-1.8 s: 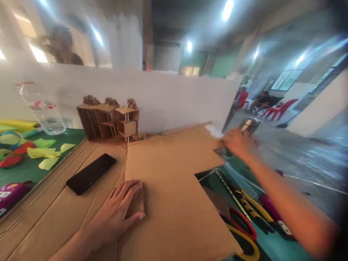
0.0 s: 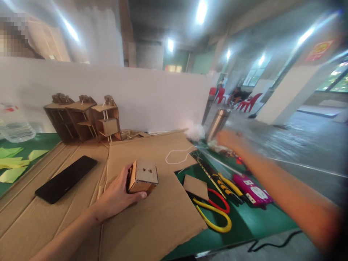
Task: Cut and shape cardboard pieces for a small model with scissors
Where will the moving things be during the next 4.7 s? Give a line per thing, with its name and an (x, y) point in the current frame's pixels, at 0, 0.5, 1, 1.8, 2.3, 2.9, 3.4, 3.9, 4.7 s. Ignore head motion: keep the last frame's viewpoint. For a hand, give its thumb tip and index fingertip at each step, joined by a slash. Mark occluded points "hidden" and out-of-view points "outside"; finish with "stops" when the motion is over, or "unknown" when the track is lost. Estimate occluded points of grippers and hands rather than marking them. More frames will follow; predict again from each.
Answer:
bundle of white string: hidden (191, 133) (181, 141) (176, 142) stops

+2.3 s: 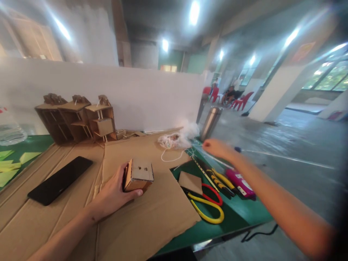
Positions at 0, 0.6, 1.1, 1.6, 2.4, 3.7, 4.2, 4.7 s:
right hand: (201, 148)/(203, 150) (212, 159)/(214, 161) (203, 155)/(206, 155) (204, 155)/(205, 154) (212, 143)/(214, 144) (203, 139)/(205, 137) unknown

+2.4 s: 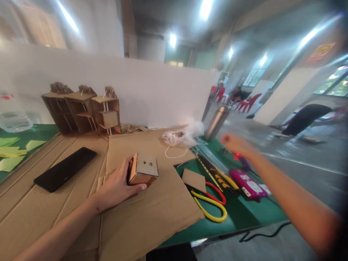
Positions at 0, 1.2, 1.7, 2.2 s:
right hand: (218, 143)/(220, 143) (208, 138)/(210, 136) unknown

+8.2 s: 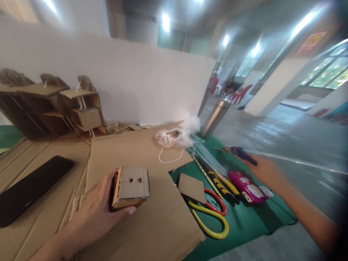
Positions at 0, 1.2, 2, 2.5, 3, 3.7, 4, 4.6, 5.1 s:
small cardboard box with two holes: (131, 188) (130, 186) (129, 183) (130, 184) (130, 184) (130, 184) (128, 181) (125, 185) (125, 185)
thin wooden stick: hidden hidden hidden hidden hidden hidden (211, 145) (164, 216) (153, 228)
left hand: (129, 200)/(122, 172) (130, 198)/(122, 169) (129, 196)/(119, 167) (128, 197)/(119, 168) (128, 197)/(118, 168) (127, 198)/(118, 169) (125, 194)/(114, 162) (140, 229)/(141, 210) (135, 225)/(137, 211)

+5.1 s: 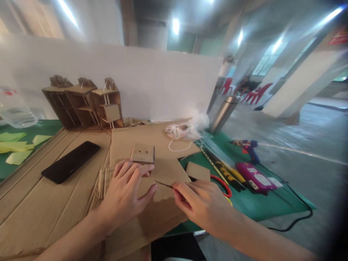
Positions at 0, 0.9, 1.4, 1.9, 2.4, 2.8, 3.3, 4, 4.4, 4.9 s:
thin wooden stick: (165, 185) (168, 183) (170, 183) (169, 185) (167, 189) (167, 189) (169, 185) (172, 190) (169, 191) (170, 186)
left hand: (152, 181)/(153, 169) (150, 188)/(155, 182) (147, 184)/(153, 186) (145, 183)/(154, 188) (148, 187)/(157, 179) (151, 183)/(157, 181) (147, 182)/(155, 179) (150, 183)/(154, 175) (153, 184)/(156, 176) (152, 188)/(154, 178)
right hand: (180, 188)/(178, 199) (183, 186)/(182, 195) (185, 186)/(184, 196) (184, 189)/(183, 198) (181, 191)/(180, 199) (182, 192)/(180, 201) (184, 190)/(181, 197) (180, 196)/(183, 201) (176, 196)/(178, 201) (176, 191)/(177, 196)

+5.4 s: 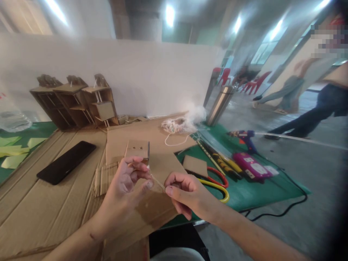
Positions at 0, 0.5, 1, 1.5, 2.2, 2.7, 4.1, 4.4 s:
blue hot glue gun: (245, 136) (245, 136) (245, 136) (245, 136) (245, 136) (245, 136) hidden (253, 133)
thin wooden stick: (158, 183) (167, 182) (172, 178) (163, 187) (166, 187) (202, 173) hidden hidden
left hand: (151, 178)/(142, 162) (143, 177)/(139, 163) (143, 180)/(141, 164) (149, 183)/(146, 167) (143, 183)/(140, 164) (147, 181)/(143, 163) (145, 181)/(145, 165) (148, 177)/(152, 165)
right hand: (164, 187)/(167, 192) (178, 186)/(175, 190) (184, 181)/(181, 186) (176, 192)/(173, 197) (174, 193)/(167, 192) (213, 175)/(203, 174) unknown

